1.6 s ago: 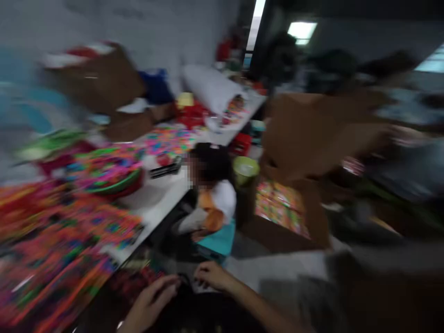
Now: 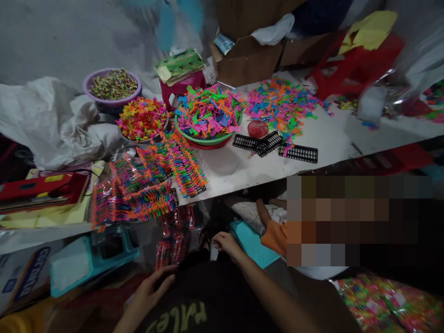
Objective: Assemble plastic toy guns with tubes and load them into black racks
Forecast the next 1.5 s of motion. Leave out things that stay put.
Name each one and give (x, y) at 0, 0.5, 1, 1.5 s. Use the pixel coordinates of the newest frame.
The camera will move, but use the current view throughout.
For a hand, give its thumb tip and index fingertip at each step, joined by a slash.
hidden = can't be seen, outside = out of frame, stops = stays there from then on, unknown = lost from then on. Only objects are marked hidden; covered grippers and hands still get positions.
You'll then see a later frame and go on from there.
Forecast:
left hand: (175, 275)/(178, 268) (163, 283)/(169, 274) (159, 287)/(166, 277) (162, 286)/(168, 276)

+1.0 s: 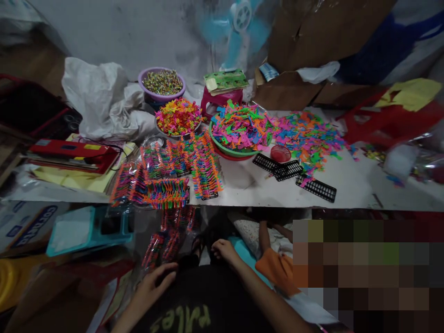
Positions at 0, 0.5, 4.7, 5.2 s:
right hand: (215, 245)/(213, 247) (218, 246)/(216, 248) outside outside

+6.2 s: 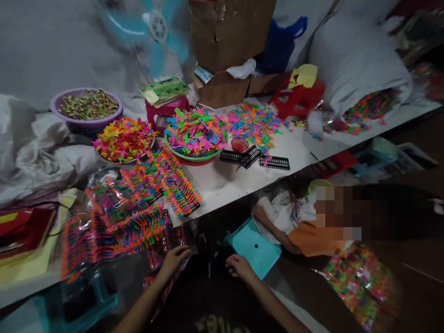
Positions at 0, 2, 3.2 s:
black rack loaded with colorful toy guns: (180, 192) (197, 195) (195, 193)
left hand: (191, 248)/(191, 248) (203, 212)/(204, 214) (209, 210)/(206, 210)
right hand: (229, 258)/(227, 261) (210, 200)/(211, 200) (214, 201)/(212, 200)

